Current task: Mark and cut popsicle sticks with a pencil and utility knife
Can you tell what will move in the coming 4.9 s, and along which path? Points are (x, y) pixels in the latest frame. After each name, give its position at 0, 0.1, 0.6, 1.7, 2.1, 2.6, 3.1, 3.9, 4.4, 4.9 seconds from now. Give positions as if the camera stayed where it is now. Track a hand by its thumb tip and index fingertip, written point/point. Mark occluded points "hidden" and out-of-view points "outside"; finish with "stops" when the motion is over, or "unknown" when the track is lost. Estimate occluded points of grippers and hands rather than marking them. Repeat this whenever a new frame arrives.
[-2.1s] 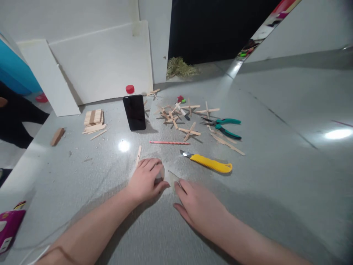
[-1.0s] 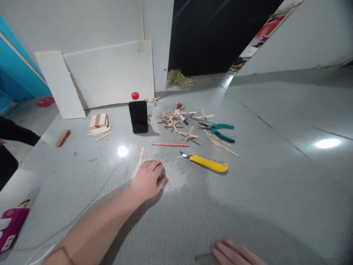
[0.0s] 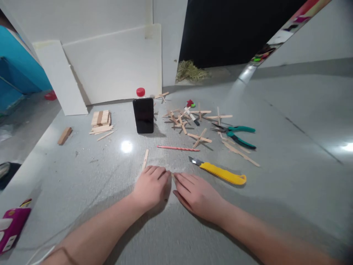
clear plastic set square: (172, 190) (171, 190) (176, 191) (172, 191) (171, 193) (173, 210) (184, 214) stops
wooden popsicle stick: (172, 174) (172, 175) (174, 174) (171, 179) (171, 179) (171, 179) (166, 177) (175, 184) stops
wooden popsicle stick: (145, 160) (145, 160) (145, 160) (146, 156) (147, 157) (167, 175) (168, 179) (173, 179) stops
left hand: (165, 180)/(171, 174) (163, 176)/(168, 172) (170, 187)/(175, 181) (149, 167)/(151, 165) (140, 167)/(144, 165) (164, 184)/(168, 184) (167, 187)/(168, 189) (169, 183)/(174, 182) (168, 184)/(173, 183) (167, 184)/(172, 187)
right hand: (177, 190)/(173, 183) (177, 190)/(174, 183) (179, 192)/(174, 183) (183, 196)/(177, 190) (181, 206)/(177, 201) (181, 227)/(184, 229) (175, 177)/(169, 177) (179, 180)/(177, 183) (187, 165)/(181, 165) (189, 151)/(186, 155)

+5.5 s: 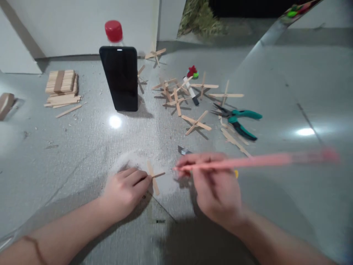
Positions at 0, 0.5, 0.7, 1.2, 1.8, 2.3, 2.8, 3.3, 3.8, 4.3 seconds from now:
pink pencil: (248, 162) (196, 195) (201, 198) (209, 203) (207, 208) (207, 208) (207, 204) (217, 170) (180, 144) (179, 146)
wooden popsicle stick: (154, 176) (155, 173) (156, 174) (156, 175) (156, 176) (156, 175) (157, 174) (157, 174) (155, 169) (154, 169)
left hand: (147, 182)/(151, 182) (149, 182)/(153, 181) (148, 183)/(153, 180) (149, 183)/(152, 179) (151, 182)/(152, 182) (152, 181)/(152, 184) (154, 181)/(152, 183) (152, 180)/(152, 184) (150, 176)/(159, 179) (151, 182)/(162, 177)
right hand: (190, 165)/(191, 169) (167, 183)/(169, 187) (167, 184)/(172, 190) (168, 184)/(172, 190) (166, 183)/(171, 192) (167, 182)/(173, 191) (164, 182)/(170, 190) (168, 163)/(176, 158) (165, 165)/(159, 161) (163, 166)/(157, 162)

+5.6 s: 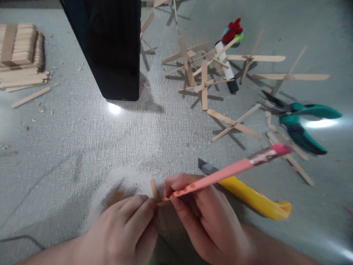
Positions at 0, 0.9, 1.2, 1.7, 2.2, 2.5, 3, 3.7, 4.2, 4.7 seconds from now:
pink pencil: (223, 174) (318, 253) outside hidden outside outside outside outside outside (198, 253)
clear plastic set square: (163, 255) (163, 255) (163, 255) (163, 255) (151, 251) (150, 244) (153, 258) (153, 221) (157, 221) (159, 216)
wooden popsicle stick: (157, 200) (157, 200) (157, 200) (167, 195) (162, 189) (162, 191) (158, 198) (154, 194) stops
wooden popsicle stick: (161, 204) (144, 191) (127, 187) (117, 177) stops
left hand: (153, 216)/(157, 223) (125, 187)/(141, 187) (111, 175)/(127, 181) (149, 213)/(156, 208) (143, 206)/(150, 207) (139, 205)/(149, 206) (128, 206)/(136, 205) (137, 208)/(147, 204) (146, 236)/(149, 210) (150, 251)/(151, 208)
right hand: (178, 201)/(169, 197) (203, 218)/(220, 236) (203, 222)/(219, 243) (205, 228)/(211, 248) outside/(150, 248) outside/(148, 257) outside (173, 263)/(159, 238) (165, 256)/(157, 238) (172, 216)/(162, 212)

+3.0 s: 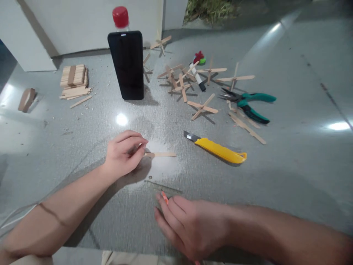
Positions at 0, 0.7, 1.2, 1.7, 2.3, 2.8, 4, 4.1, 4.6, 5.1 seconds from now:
pink pencil: (181, 230) (182, 193) (184, 194) (184, 176) (182, 168) (183, 170) (182, 169) (182, 168) (203, 143) (204, 161)
clear plastic set square: (159, 193) (157, 166) (160, 168) (162, 166) (160, 166) (161, 165) (162, 165) (162, 165) (164, 168) (164, 170)
wooden popsicle stick: (161, 155) (158, 158) (160, 160) (160, 162) (160, 163) stops
left hand: (142, 144)/(147, 145) (147, 153)/(153, 153) (153, 176)/(155, 161) (156, 182)/(156, 162) (155, 181)/(156, 163) (156, 179)/(156, 161) (160, 189)/(159, 163) (160, 187)/(159, 163) (154, 176)/(157, 164) (163, 195)/(159, 167)
right hand: (166, 235)/(154, 214) (169, 180)/(162, 174) (165, 180)/(161, 175) (169, 161)/(163, 162) (170, 157)/(165, 160) (170, 155)/(168, 162) (169, 155)/(165, 161) (169, 156)/(165, 161) (166, 146)/(171, 149) (168, 155)/(172, 157)

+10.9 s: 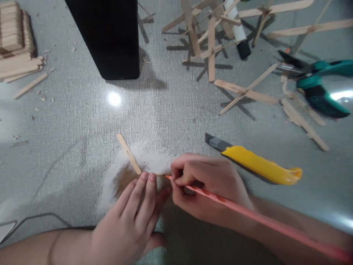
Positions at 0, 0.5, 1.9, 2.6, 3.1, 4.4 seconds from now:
pink pencil: (258, 218) (264, 201) (273, 191) (271, 190) (272, 193) (271, 184)
right hand: (177, 180)/(188, 193) (179, 177)/(188, 187) (182, 176)/(187, 189) (183, 176)/(186, 190) (187, 177)/(189, 191) (183, 171)/(185, 184)

